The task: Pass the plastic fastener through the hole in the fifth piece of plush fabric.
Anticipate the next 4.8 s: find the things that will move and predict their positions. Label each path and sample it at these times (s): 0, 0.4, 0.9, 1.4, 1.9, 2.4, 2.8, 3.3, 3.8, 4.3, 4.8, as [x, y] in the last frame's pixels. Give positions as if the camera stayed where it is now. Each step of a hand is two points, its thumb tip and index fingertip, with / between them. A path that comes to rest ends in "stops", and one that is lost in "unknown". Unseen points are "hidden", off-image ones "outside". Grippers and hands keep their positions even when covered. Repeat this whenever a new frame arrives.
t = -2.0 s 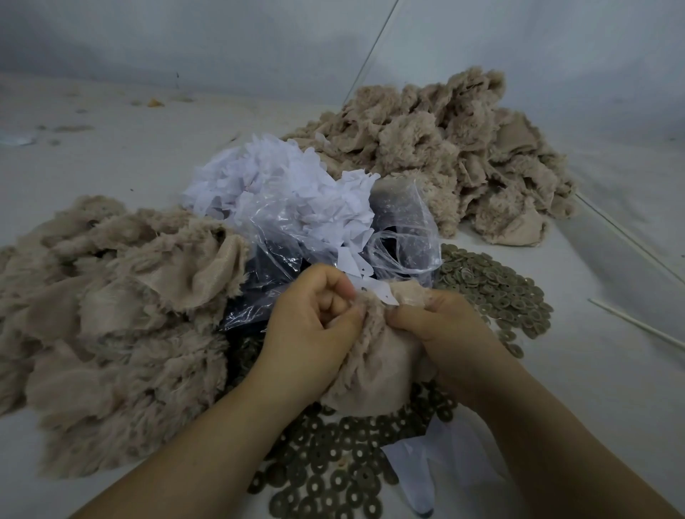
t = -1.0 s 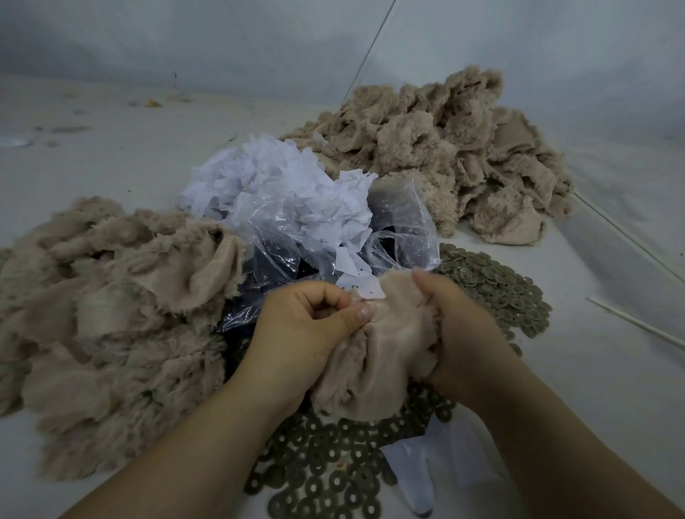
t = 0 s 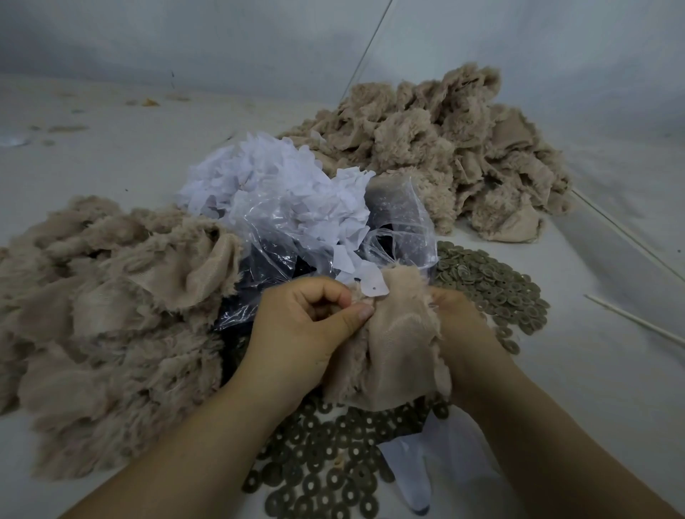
beige plush fabric piece: [390, 345] [376, 357] [375, 357] [371, 357] [366, 347] [361, 347] [365, 349] [366, 346] [366, 351] stops
small white fabric patch: [371, 280] [368, 287] [378, 282] [375, 283] [360, 279] [357, 278] [356, 277] hidden hidden hidden hidden
left hand: [373, 309]/[361, 309] [371, 315]/[360, 320] [360, 301]/[365, 310] [369, 303]/[362, 314] [362, 295]/[364, 305] [357, 292]/[358, 305] [381, 306]/[358, 307] [357, 299]/[360, 305] [360, 302]/[355, 314] [360, 303]/[360, 313] [357, 309]/[350, 318]
right hand: [387, 304]/[391, 335] [374, 283]/[373, 322] [380, 291]/[366, 301] [375, 294]/[390, 325] [388, 296]/[396, 322] [369, 305]/[368, 309] [378, 294]/[377, 310] [376, 294]/[381, 316] [365, 298]/[384, 321] [372, 302]/[376, 315] [365, 311]/[394, 254]

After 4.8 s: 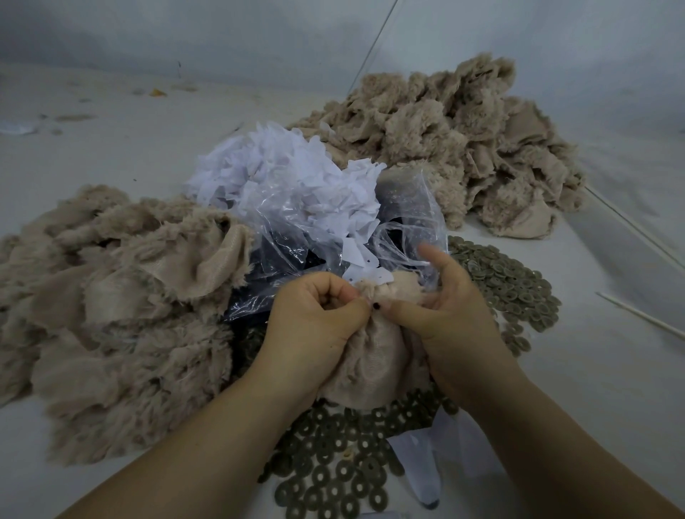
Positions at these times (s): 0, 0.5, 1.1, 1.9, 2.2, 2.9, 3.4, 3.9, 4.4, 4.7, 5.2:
beige plush fabric piece: [377, 348] [375, 360] [386, 364] [391, 365] [393, 364] [388, 349] [389, 355] [382, 350] [370, 331] [372, 335] [379, 337]
small white fabric patch: hidden [367, 280] [384, 292] [383, 289] [386, 290] [386, 282] [381, 289] [383, 291] [359, 278] [366, 282] [370, 284]
black plastic fastener: [376, 306] hidden hidden hidden hidden hidden [376, 307] [379, 303] [356, 286] [361, 290] [365, 293]
left hand: [367, 302]/[360, 311] [364, 292]/[372, 282] [374, 301]/[387, 298] [380, 315]/[391, 305] [381, 317]/[391, 303] [380, 297]/[376, 312] [367, 306]/[360, 318] [368, 298]/[374, 308] [347, 280]/[350, 297] [352, 287]/[356, 299] [356, 290]/[359, 300]
right hand: [376, 304]/[406, 247] [369, 306]/[375, 252] [378, 306]/[380, 291] [387, 300]/[384, 292] [383, 308]/[386, 285] [382, 294]/[392, 266] [376, 303]/[385, 276] [380, 297]/[404, 257] [406, 340]/[410, 331] [403, 325]/[404, 322] [416, 300]/[420, 303]

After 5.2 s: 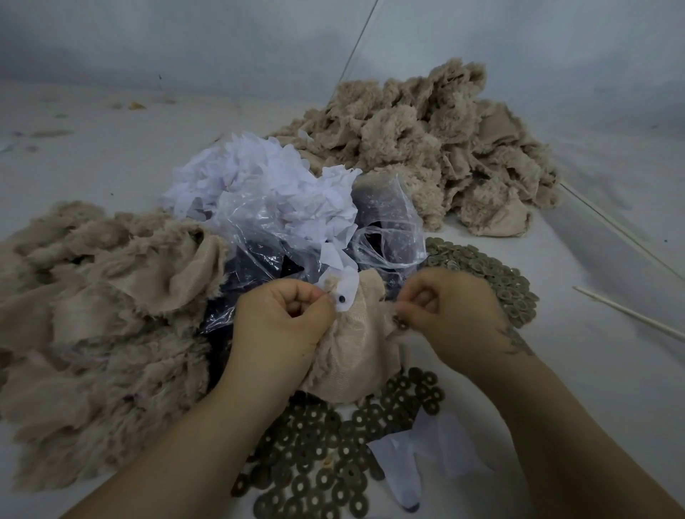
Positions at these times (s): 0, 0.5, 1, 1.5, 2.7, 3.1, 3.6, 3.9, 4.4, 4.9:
beige plush fabric piece: [356, 342] [352, 361] [349, 355] [350, 357] [354, 367] [350, 361] [362, 356] stops
small white fabric patch: [346, 290] [336, 283] hidden hidden [326, 288] [325, 285] [354, 298] hidden hidden hidden
olive plastic washer: [400, 321] [344, 303] [345, 301] hidden [342, 314] [341, 300] [349, 295] [354, 292] hidden hidden
left hand: [333, 296]/[335, 306] [341, 302]/[342, 313] [347, 301]/[343, 316] [339, 297]/[344, 309] [331, 309]/[332, 318] [339, 306]/[332, 323] [346, 303]/[334, 271] [345, 300]/[359, 282] [348, 303]/[348, 286] [325, 308]/[340, 278]
right hand: [395, 303]/[398, 306] [347, 308]/[342, 295] [351, 302]/[341, 281] [351, 303]/[341, 280] [346, 317]/[333, 300] [348, 308]/[339, 287] [359, 304]/[352, 270] [364, 294]/[349, 270] stops

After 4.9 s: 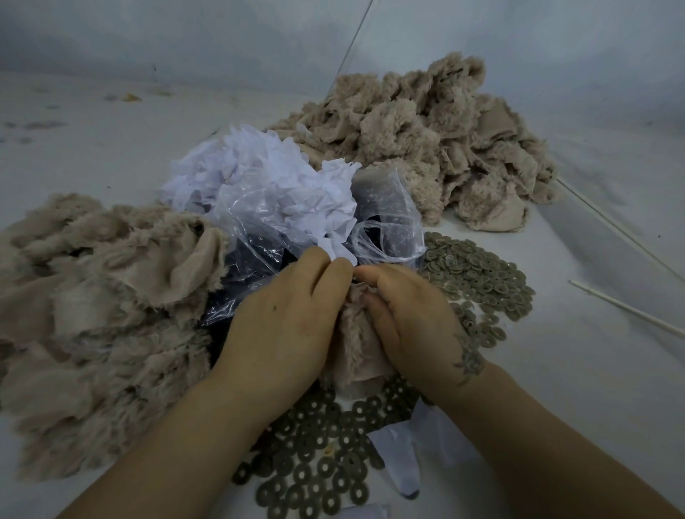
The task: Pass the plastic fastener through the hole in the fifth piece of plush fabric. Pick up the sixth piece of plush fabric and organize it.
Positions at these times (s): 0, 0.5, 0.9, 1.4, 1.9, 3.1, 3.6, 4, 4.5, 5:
beige plush fabric piece: [358, 345] [358, 351] [357, 352] [363, 331] [123, 224] hidden hidden hidden hidden hidden
beige plush fabric piece: hidden hidden hidden hidden hidden [385, 221] [363, 263] [367, 276] [366, 303] [373, 295]
left hand: [325, 300]/[340, 270] [338, 294]/[348, 292] [337, 289]/[341, 301] [367, 294]/[379, 257] [227, 246]/[242, 224] [388, 256]/[372, 198] [351, 285]/[373, 287] [356, 267]/[330, 281] [318, 284]/[319, 288] [373, 278]/[337, 282]
right hand: [361, 289]/[348, 268] [359, 291]/[352, 276] [363, 289]/[353, 281] [382, 268]/[362, 250] [400, 242]/[392, 217] [399, 215]/[416, 221] [382, 231]/[344, 249] [392, 258]/[362, 256] [402, 248]/[371, 252] [406, 232]/[350, 247]

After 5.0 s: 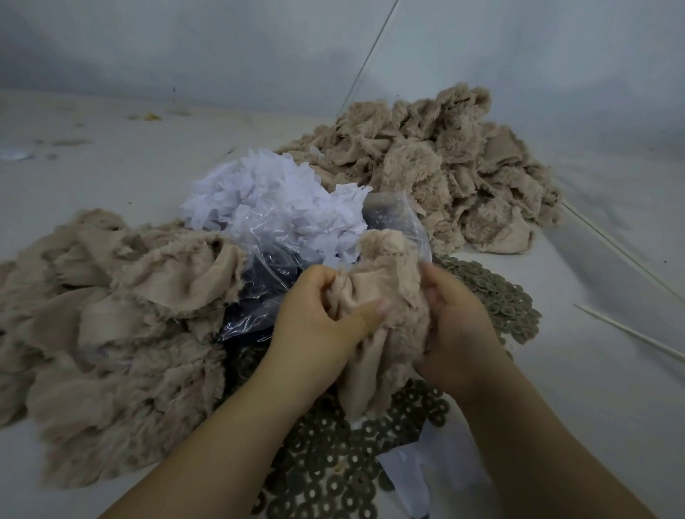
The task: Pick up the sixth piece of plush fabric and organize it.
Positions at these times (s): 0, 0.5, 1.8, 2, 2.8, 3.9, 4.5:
beige plush fabric piece: [383, 316] [368, 316] [368, 333] [372, 332] [370, 334] [383, 342] [379, 333]
left hand: [384, 299]/[349, 302] [320, 281]/[321, 262] [341, 270]/[345, 303] [365, 283]/[355, 307] [348, 273]/[336, 315] [361, 281]/[363, 311] [362, 278]/[363, 310]
right hand: [415, 256]/[361, 268] [394, 283]/[354, 282] [357, 301]/[339, 288] [372, 290]/[343, 286] [367, 314]/[345, 295] [386, 284]/[355, 290] [360, 297]/[335, 294]

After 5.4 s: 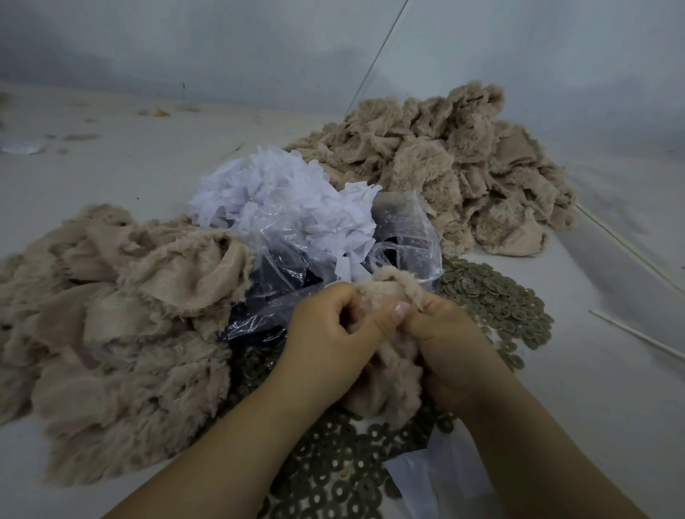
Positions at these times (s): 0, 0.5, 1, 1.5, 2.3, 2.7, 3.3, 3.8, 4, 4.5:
beige plush fabric piece: [387, 348] [388, 340] [385, 342] [386, 340] [387, 339] [385, 331] [384, 332] [388, 329] [388, 329] [391, 336]
left hand: [403, 300]/[358, 329] [371, 275]/[365, 312] [366, 285]/[362, 314] [374, 288]/[371, 315] [377, 306]/[374, 319] [373, 298]/[370, 310] [372, 299]/[371, 312] [373, 296]/[373, 309] [375, 301]/[369, 317] [381, 307]/[368, 322]
right hand: [377, 305]/[358, 302] [387, 290]/[363, 285] [377, 297]/[348, 297] [378, 301]/[345, 304] [431, 249]/[417, 257] [384, 261]/[389, 270] [404, 257]/[403, 256] [383, 318]/[375, 304] [380, 304]/[377, 292] [392, 299]/[395, 318]

